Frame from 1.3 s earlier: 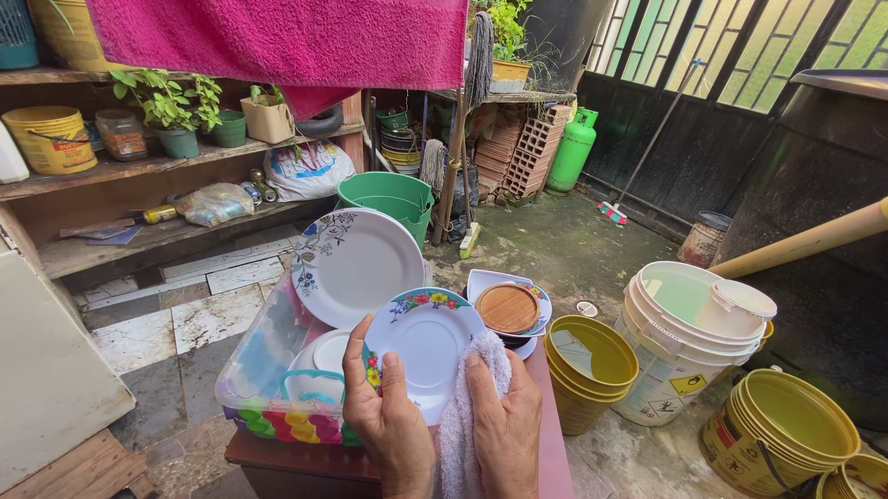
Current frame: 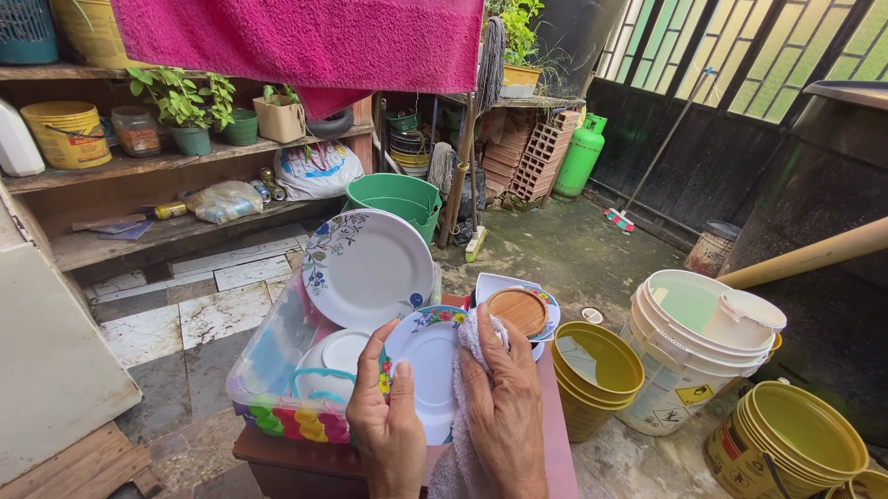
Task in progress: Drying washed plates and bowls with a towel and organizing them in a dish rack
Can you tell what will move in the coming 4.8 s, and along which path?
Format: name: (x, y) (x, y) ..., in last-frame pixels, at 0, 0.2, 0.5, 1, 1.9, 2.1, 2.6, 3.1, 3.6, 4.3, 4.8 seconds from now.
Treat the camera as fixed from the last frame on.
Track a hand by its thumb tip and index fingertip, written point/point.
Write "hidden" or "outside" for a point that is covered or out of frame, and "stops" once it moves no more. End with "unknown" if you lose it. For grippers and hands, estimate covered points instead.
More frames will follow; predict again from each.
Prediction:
left hand: (399, 364)/(392, 324) (401, 365)/(393, 325) (402, 366)/(396, 324) (403, 367)/(400, 325) (422, 370)/(393, 332) (415, 368)/(394, 336) (410, 367)/(394, 325) (413, 366)/(403, 325) (420, 363)/(414, 323) (429, 361)/(410, 323) (393, 360)/(406, 320)
right hand: (467, 357)/(481, 304) (461, 355)/(472, 305) (453, 355)/(463, 307) (447, 357)/(451, 306) (473, 350)/(491, 300) (469, 350)/(492, 301) (460, 350)/(474, 298) (459, 353)/(467, 298) (459, 355)/(466, 303) (472, 346)/(481, 295) (474, 342)/(491, 295)

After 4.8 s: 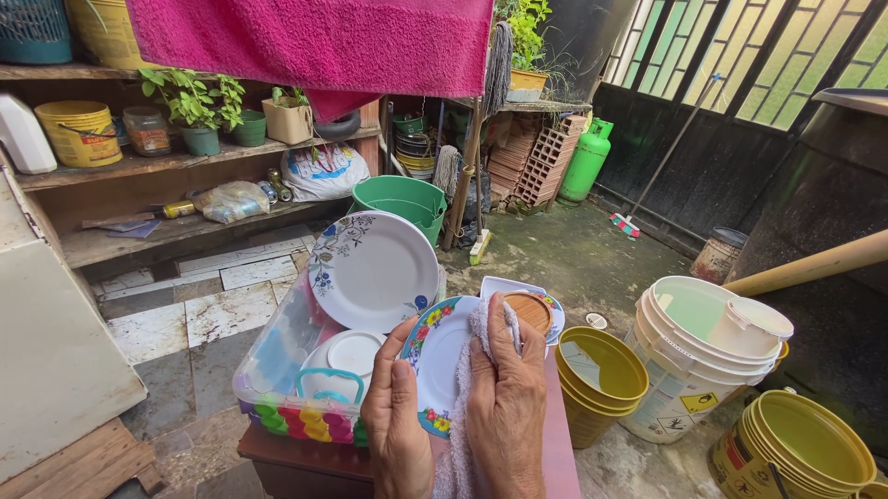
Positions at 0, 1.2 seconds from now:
right hand: (479, 345)/(497, 297) (467, 343)/(477, 293)

